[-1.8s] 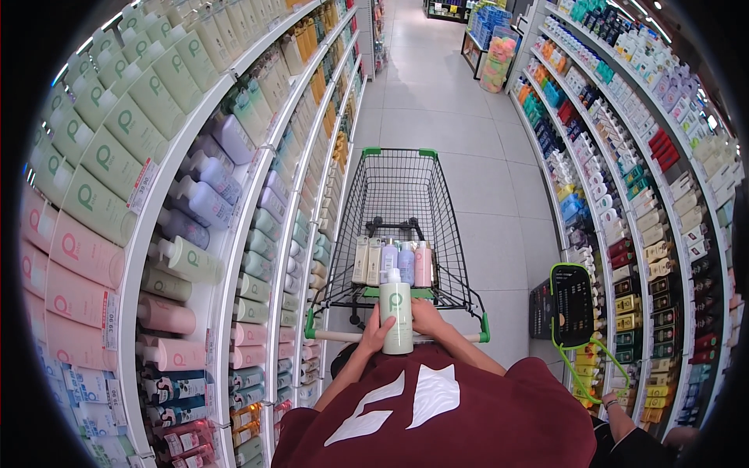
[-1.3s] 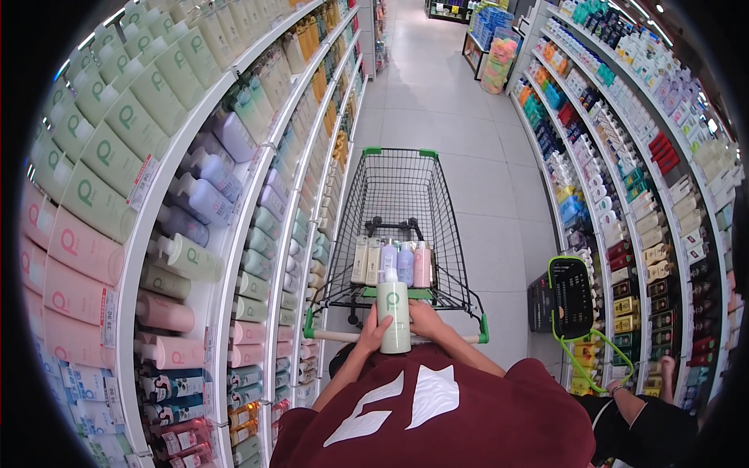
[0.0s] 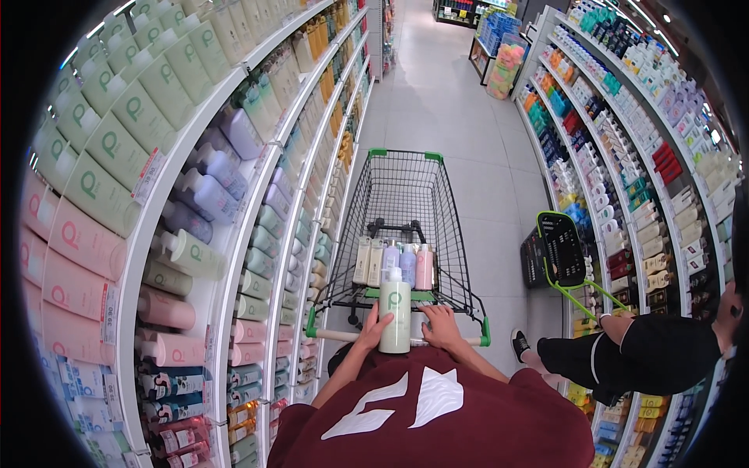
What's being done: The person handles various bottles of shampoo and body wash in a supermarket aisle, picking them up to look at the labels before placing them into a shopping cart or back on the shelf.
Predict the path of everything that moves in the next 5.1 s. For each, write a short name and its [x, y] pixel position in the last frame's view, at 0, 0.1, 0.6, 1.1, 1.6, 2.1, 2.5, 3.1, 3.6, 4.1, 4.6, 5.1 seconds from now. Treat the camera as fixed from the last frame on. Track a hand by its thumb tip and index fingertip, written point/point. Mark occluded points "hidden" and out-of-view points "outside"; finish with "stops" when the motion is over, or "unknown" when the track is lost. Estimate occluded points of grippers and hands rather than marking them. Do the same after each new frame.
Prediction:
pale green pump bottle: [394, 314] [392, 313] [353, 323] [299, 327] [263, 324] [256, 324] [247, 324] [245, 319] [232, 333] [234, 331] [214, 317] [186, 295]
wire shopping cart with green trim: [401, 235] [401, 235] [398, 229] [378, 237] stops
left hand: [391, 315]/[388, 299] [389, 315]/[386, 299] [345, 331]/[352, 314] [297, 339]/[295, 314] [266, 331]/[254, 313] [252, 332]/[256, 312] [250, 334]/[242, 311] [245, 349]/[232, 324] [243, 347]/[239, 323] [242, 347]/[243, 321] [247, 336]/[205, 317] [209, 300]/[175, 301]
right hand: [424, 326]/[422, 308] [425, 325]/[422, 308] [434, 315]/[430, 303] [373, 284]/[369, 279] [281, 324]/[280, 300] [273, 323]/[271, 299] [266, 324]/[262, 300] [271, 292]/[258, 305] [252, 334]/[246, 299] [255, 336]/[246, 297] [232, 341]/[224, 291] [200, 318]/[188, 269]

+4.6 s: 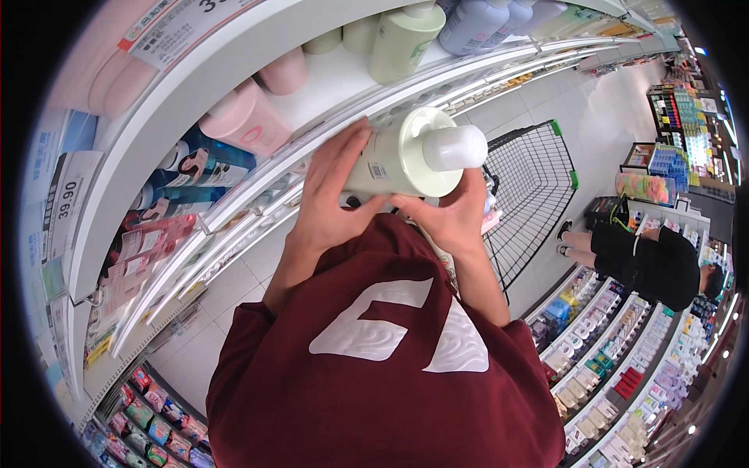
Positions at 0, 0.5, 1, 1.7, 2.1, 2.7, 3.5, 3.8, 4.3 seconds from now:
pale green pump bottle: [404, 156] [374, 74] [351, 55] [357, 50] [356, 61] stops
wire shopping cart with green trim: [515, 197] [515, 197] [515, 197] [515, 197] [515, 197] [513, 203] [507, 204] [498, 204] [488, 206]
left hand: [387, 193]/[368, 127] [371, 100]/[327, 55] [371, 83]/[328, 48] [377, 75]/[328, 44] [362, 97]/[319, 66] [430, 227]/[439, 207] [467, 239]/[469, 227] [466, 236]/[459, 218] [462, 233]/[464, 220]
right hand: [389, 200]/[427, 128] [346, 112]/[406, 49] [355, 104]/[384, 59] [364, 101]/[384, 62] [456, 172]/[464, 155] [469, 252]/[468, 251] [466, 237]/[476, 236] [466, 230]/[467, 234] [464, 223]/[460, 230]

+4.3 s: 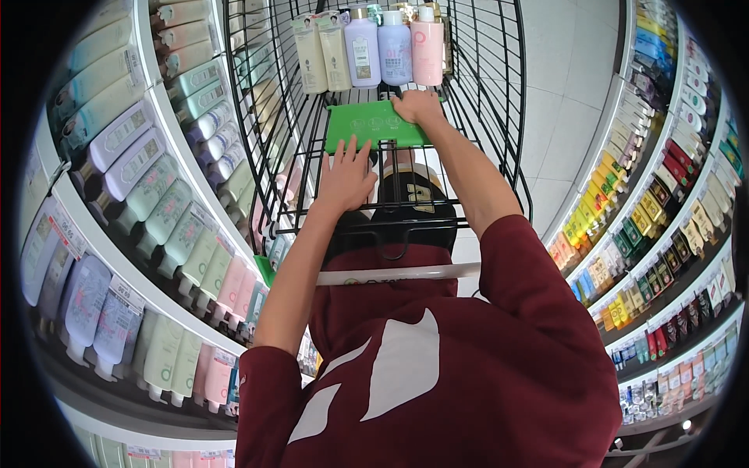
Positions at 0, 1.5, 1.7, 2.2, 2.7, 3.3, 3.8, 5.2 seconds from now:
pink pump bottle: [427, 50] [418, 58] [422, 60] [411, 82] [414, 137] [406, 233] [387, 238] [380, 221]
wire shopping cart with green trim: [377, 70] [367, 72] [372, 72] [357, 48] [343, 47] [324, 133] [322, 124] [311, 103]
left hand: [370, 174]/[364, 142] [369, 208]/[369, 194] [377, 201]/[375, 189] [375, 182]/[369, 179] [375, 179]/[370, 170] [374, 237]/[364, 205] [356, 221]/[348, 195] [344, 211]/[332, 183]
right hand: [392, 100]/[406, 99] [409, 62]/[422, 60] [412, 68]/[428, 59] [398, 98]/[403, 80] [404, 147]/[408, 123] [398, 241]/[406, 204] [379, 246]/[389, 211] [378, 231]/[378, 198]

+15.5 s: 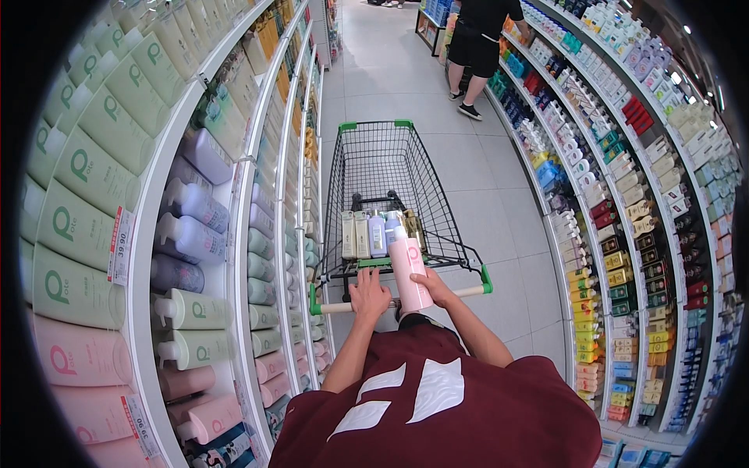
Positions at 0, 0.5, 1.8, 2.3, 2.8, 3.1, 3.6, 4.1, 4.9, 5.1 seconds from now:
pink pump bottle: [410, 273] [409, 273] [351, 339] [355, 337] [362, 322] [388, 301] [400, 294] [395, 300] stops
left hand: [382, 288]/[375, 270] [381, 286]/[376, 270] [309, 332]/[365, 312] [315, 329]/[370, 311] [337, 331]/[356, 296] [351, 344]/[351, 295] [348, 334]/[356, 309] [358, 327]/[364, 324] [362, 327]/[368, 318] [363, 327]/[368, 317]

